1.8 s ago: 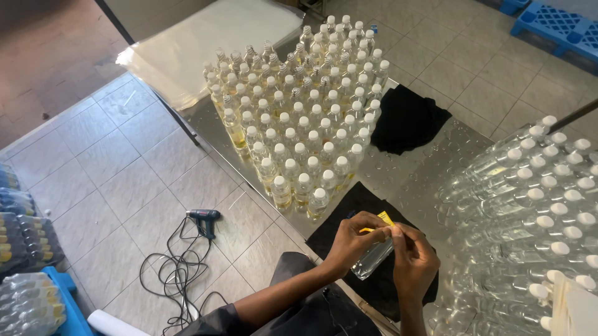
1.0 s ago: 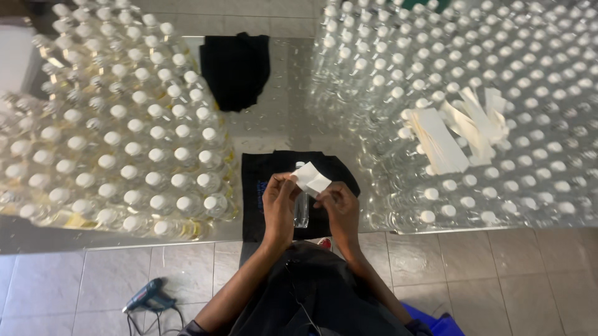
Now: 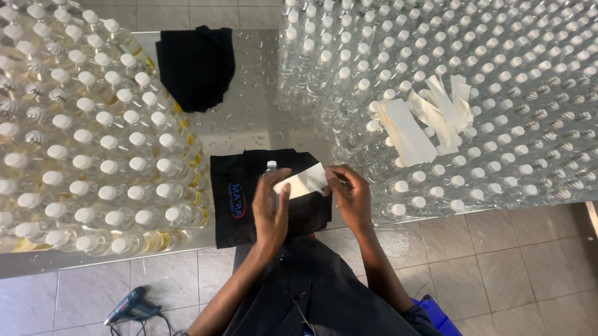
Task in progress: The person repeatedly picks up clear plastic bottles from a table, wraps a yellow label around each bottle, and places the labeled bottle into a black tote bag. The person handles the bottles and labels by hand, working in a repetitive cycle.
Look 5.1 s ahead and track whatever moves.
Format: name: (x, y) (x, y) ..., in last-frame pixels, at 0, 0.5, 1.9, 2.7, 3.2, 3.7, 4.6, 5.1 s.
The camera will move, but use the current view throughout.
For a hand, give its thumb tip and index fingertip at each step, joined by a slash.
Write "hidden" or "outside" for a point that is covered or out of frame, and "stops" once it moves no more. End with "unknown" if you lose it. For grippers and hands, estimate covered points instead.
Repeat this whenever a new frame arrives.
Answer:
yellow label: (301, 182) (325, 189) (294, 185) (268, 169) (272, 192) (271, 211) stops
white backing paper strip: (301, 182) (324, 190) hidden (355, 189) (316, 198) (309, 211) (309, 215) (300, 210)
left hand: (287, 185)/(288, 172) (320, 180)/(325, 177) (280, 177)/(273, 164) (249, 170)/(236, 166) (260, 193)/(248, 193) (259, 214)/(244, 214) (260, 217)/(245, 217) (264, 215)/(249, 212)
right hand: (330, 175)/(324, 170) (331, 188)/(324, 180) (299, 203)/(298, 159) (350, 188)/(345, 193) (299, 199)/(302, 201) (292, 206)/(297, 212) (292, 206)/(297, 210) (287, 204)/(290, 212)

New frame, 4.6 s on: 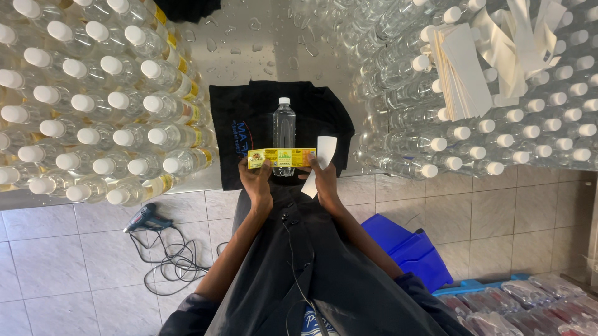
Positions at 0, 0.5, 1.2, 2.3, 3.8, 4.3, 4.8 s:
clear plastic bottle with white cap: (284, 137) (283, 136) (284, 131) (192, 196) (180, 179) stops
yellow label: (282, 158) (280, 154) (277, 148) (201, 186) (192, 175) stops
white backing paper strip: (321, 161) (312, 155) (300, 145) (267, 151) hidden hidden hidden
yellow label: hidden hidden hidden hidden (472, 59) (296, 135) (244, 182)
white backing paper strip: hidden hidden hidden hidden (472, 59) (296, 135) (244, 182)
left hand: (267, 160)/(250, 157) (272, 157)/(255, 152) (271, 152)/(252, 149) (216, 186)/(188, 190) (258, 170)/(248, 171) (271, 136)/(275, 138) (210, 172)/(222, 187)
right hand: (305, 152)/(309, 154) (298, 148)/(301, 155) (280, 152)/(287, 157) (262, 170)/(265, 149) (478, 60)/(486, 48) (329, 68)/(328, 64) outside

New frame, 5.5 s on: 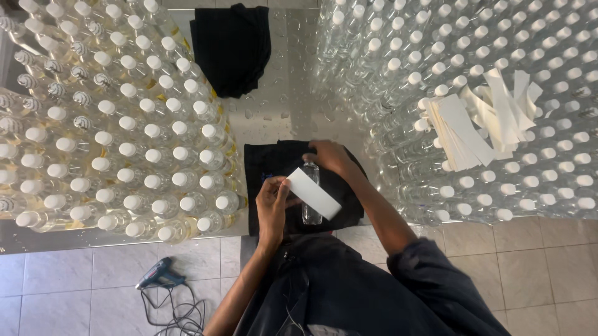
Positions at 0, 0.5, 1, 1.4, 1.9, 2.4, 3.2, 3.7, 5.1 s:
yellow label: (313, 193) (320, 178) (349, 186) (345, 191) (321, 182) (338, 184) (350, 187) (349, 190) (339, 192)
white backing paper strip: (313, 193) (320, 178) (349, 186) (344, 189) (327, 188) (336, 188) (343, 181) (343, 189) (345, 172)
left hand: (286, 181)/(288, 181) (315, 177)/(319, 174) (333, 179)/(333, 176) (341, 181)/(343, 179) (310, 167)/(312, 158) (337, 174)/(327, 159) (341, 181)/(343, 175) (339, 180)/(343, 175) (327, 185)/(323, 169)
right hand: (305, 156)/(309, 148) (319, 183)/(319, 169) (347, 180)/(349, 173) (354, 179)/(348, 178) (377, 207)/(373, 206) (351, 179)/(348, 174) (351, 186)/(348, 179) (350, 186)/(347, 180) (381, 182)/(376, 163)

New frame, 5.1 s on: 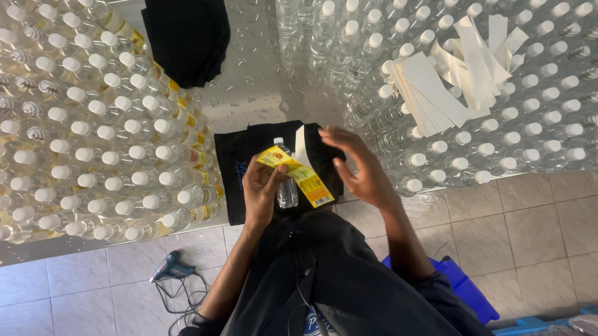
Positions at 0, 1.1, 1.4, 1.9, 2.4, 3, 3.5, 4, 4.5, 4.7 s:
clear plastic bottle with white cap: (285, 175) (285, 175) (285, 175) (285, 175) (285, 175) (285, 175) (280, 172) (275, 175) (272, 185) (267, 177)
yellow label: (298, 174) (271, 168) (276, 184) (285, 189) (287, 190) (286, 192) (281, 190) (280, 183) (274, 186) (274, 182)
white backing paper strip: (302, 152) (338, 172) (334, 177) (337, 178) (338, 184) (336, 186) (315, 178) (314, 170) (301, 170) (301, 163)
left hand: (284, 168)/(279, 152) (259, 171)/(241, 164) (266, 186)/(252, 184) (275, 191)/(258, 190) (274, 194)/(258, 193) (276, 194)/(256, 192) (276, 193)/(256, 189) (277, 186)/(258, 187) (272, 190)/(252, 188) (264, 189)/(243, 185)
right hand: (334, 158)/(323, 139) (309, 186)/(308, 184) (308, 184)/(311, 188) (314, 185)/(316, 189) (316, 188)/(316, 191) (313, 188)/(312, 192) (299, 187)/(300, 191) (296, 181)/(296, 184) (282, 188)/(288, 198) (281, 188)/(285, 189)

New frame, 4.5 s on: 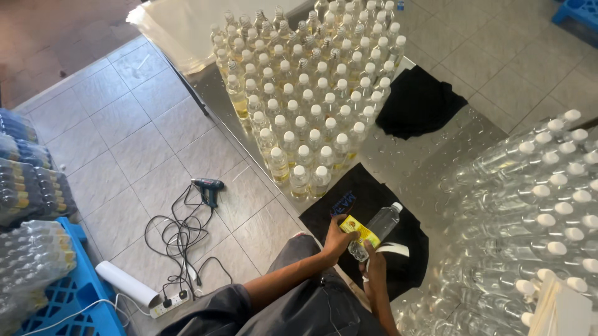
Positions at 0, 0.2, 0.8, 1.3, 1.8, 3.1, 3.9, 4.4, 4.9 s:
clear plastic bottle with white cap: (376, 231) (388, 223) (366, 214) (376, 193) (377, 147) stops
yellow label: (363, 234) (370, 232) (358, 227) (367, 200) hidden (374, 154) stops
white backing paper strip: (392, 249) (403, 246) (394, 248) (388, 226) (376, 163) hidden hidden hidden hidden
left hand: (358, 235)/(347, 217) (361, 227)/(350, 209) (364, 243)/(363, 210) (365, 223)/(361, 184) (337, 234)/(345, 218) (400, 263)/(402, 236) (394, 267)/(394, 242) (404, 272)/(403, 250) outside
right hand: (366, 242)/(359, 252) (370, 241)/(369, 245) (357, 239)/(369, 225) (374, 209)/(375, 207) (363, 158)/(384, 148) outside outside outside outside

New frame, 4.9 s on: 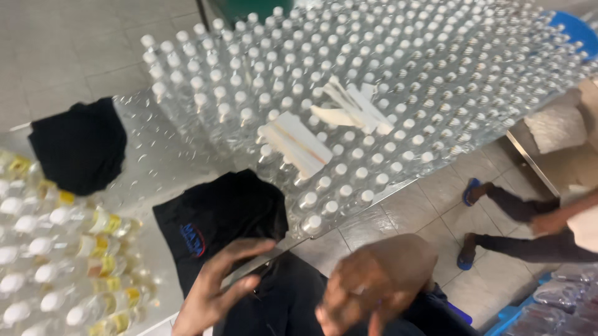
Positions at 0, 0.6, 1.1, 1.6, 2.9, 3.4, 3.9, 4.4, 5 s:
stack of white-backed labels: (296, 144) (288, 146) (289, 146) (287, 150) (288, 154) stops
yellow label with white backing: hidden hidden hidden hidden (292, 156) (294, 156) (280, 178) (219, 215) (209, 231)
left hand: (257, 280)/(269, 248) (247, 306)/(253, 280) (261, 246)/(265, 230) (284, 159)/(275, 152) (281, 152)/(277, 152) (280, 154)/(277, 155) (250, 158)/(248, 154) (206, 209)/(213, 206) (184, 221)/(193, 218)
right hand: (366, 328)/(330, 312) (294, 149)/(308, 129) (292, 147)/(298, 129) (287, 150)/(284, 131) (288, 149)/(288, 137) (289, 154)/(289, 136) (278, 181)/(282, 160) (211, 215)/(209, 200) (223, 213)/(222, 214)

